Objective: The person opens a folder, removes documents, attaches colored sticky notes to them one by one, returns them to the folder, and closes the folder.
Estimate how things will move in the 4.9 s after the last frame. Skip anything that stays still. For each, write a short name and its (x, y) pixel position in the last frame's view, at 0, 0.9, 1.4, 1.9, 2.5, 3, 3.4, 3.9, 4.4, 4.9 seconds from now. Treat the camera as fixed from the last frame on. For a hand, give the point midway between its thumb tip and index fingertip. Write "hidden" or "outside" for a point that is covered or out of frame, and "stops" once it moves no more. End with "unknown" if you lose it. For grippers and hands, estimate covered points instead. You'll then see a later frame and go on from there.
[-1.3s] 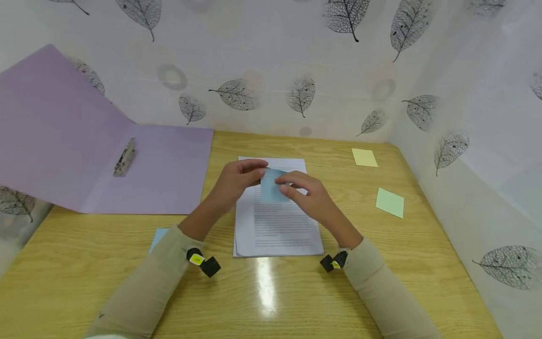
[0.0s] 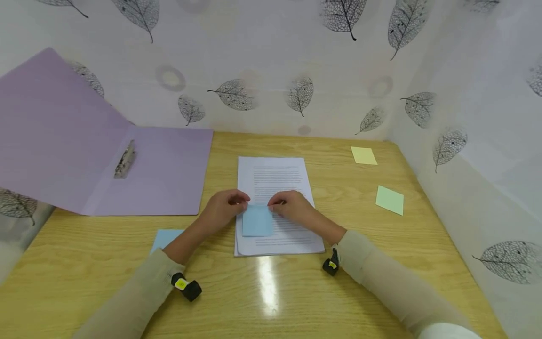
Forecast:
green sticky note pad: (390, 200) (390, 200) (390, 200) (390, 200) (390, 200) (385, 198) (385, 198) (367, 199) (301, 197) (277, 186)
left hand: (248, 203) (249, 206) (245, 204) (244, 202) (243, 201) (244, 201) (244, 201) (246, 197) (286, 181) (274, 175)
right hand: (269, 208) (261, 208) (271, 207) (296, 206) (365, 185) (386, 194) (385, 196) (372, 184) (306, 179) (282, 182)

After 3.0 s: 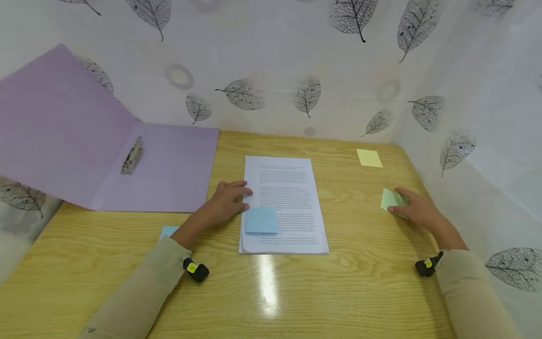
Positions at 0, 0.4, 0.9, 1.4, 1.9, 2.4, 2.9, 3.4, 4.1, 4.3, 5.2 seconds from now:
green sticky note pad: (392, 201) (392, 201) (374, 202) (311, 197) (287, 187) (283, 183) (290, 191) (289, 194) (288, 190) (285, 188) (216, 194)
green sticky note: hidden hidden hidden hidden hidden hidden (291, 179) (290, 190) (295, 181) (299, 175) (317, 160)
left hand: (250, 200) (250, 200) (251, 197) (292, 181) (280, 175) (276, 172) (281, 177) (282, 181) (278, 178) (276, 176) (204, 182)
right hand: (392, 197) (391, 199) (378, 186) (312, 180) (288, 183) (284, 188) (297, 175) (287, 181) (301, 174) (308, 169) (329, 158)

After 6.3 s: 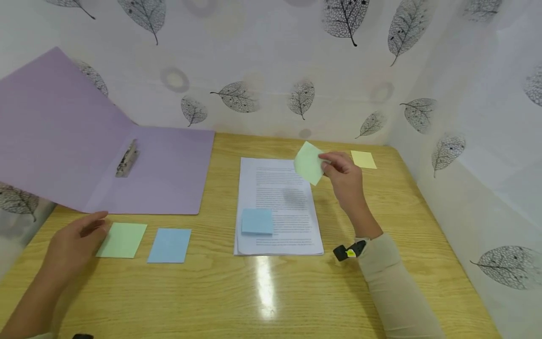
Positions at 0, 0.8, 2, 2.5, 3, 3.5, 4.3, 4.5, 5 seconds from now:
green sticky note: (309, 163) (295, 170) (286, 183) (291, 189) (291, 192) stops
left hand: (111, 217) (275, 169) (277, 165) (280, 175) (280, 177) stops
right hand: (320, 161) (304, 166) (298, 173) (301, 178) (299, 180) (298, 182) (296, 184) (295, 181) (293, 181)

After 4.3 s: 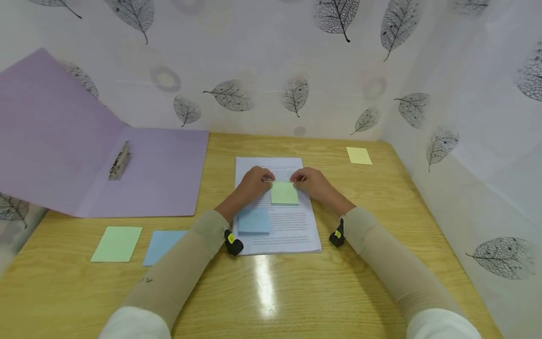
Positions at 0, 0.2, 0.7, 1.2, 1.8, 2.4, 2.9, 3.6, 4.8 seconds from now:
printed white sheet: (275, 206) (275, 206) (275, 206) (275, 206) (275, 206) (275, 206) (275, 205) (275, 203) (266, 187)
left hand: (272, 182) (273, 181) (273, 179) (269, 179) (271, 192) (271, 231) (271, 245) (272, 230) (246, 198)
right hand: (292, 182) (291, 180) (289, 179) (299, 181) (303, 190) unknown

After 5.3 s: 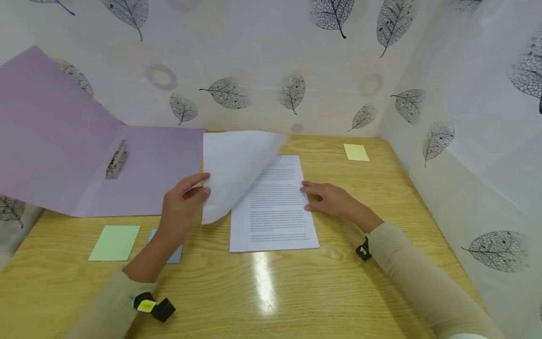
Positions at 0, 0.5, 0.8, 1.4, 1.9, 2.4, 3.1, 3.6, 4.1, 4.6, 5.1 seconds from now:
printed white sheet: (239, 169) (207, 158) (187, 159) (178, 167) (180, 171) stops
yellow sticky note pad: (357, 153) (357, 153) (357, 153) (357, 153) (357, 153) (357, 153) (357, 153) (355, 152) (353, 151) (343, 153) (291, 168)
left hand: (209, 182) (167, 173) (141, 171) (129, 178) (152, 179) (236, 208) (240, 219) (240, 220) unknown
right hand: (302, 198) (303, 198) (302, 198) (302, 198) (302, 198) (302, 198) (334, 162) (357, 152) (357, 152) (347, 150) (300, 167)

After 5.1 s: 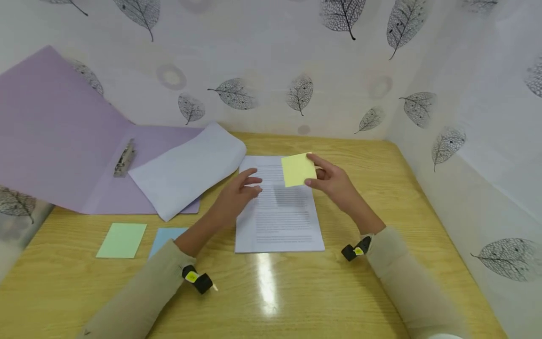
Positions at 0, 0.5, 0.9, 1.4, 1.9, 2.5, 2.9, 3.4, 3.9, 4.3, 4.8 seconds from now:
yellow sticky note pad: (298, 169) (279, 175) (278, 175) (280, 177) (280, 183) (285, 195) (287, 195) (285, 195) (281, 190) (260, 193) (173, 202)
yellow sticky note: hidden hidden hidden hidden (280, 175) (283, 187) (289, 192) (296, 184) (300, 177) (304, 171) (316, 171)
left hand: (259, 178) (265, 166) (265, 165) (264, 166) (268, 171) (280, 184) (277, 182) (277, 181) (271, 178) (247, 181) (155, 189)
right hand: (307, 169) (287, 179) (285, 181) (284, 184) (289, 183) (283, 183) (289, 180) (299, 178) (308, 170) (314, 166) (326, 166)

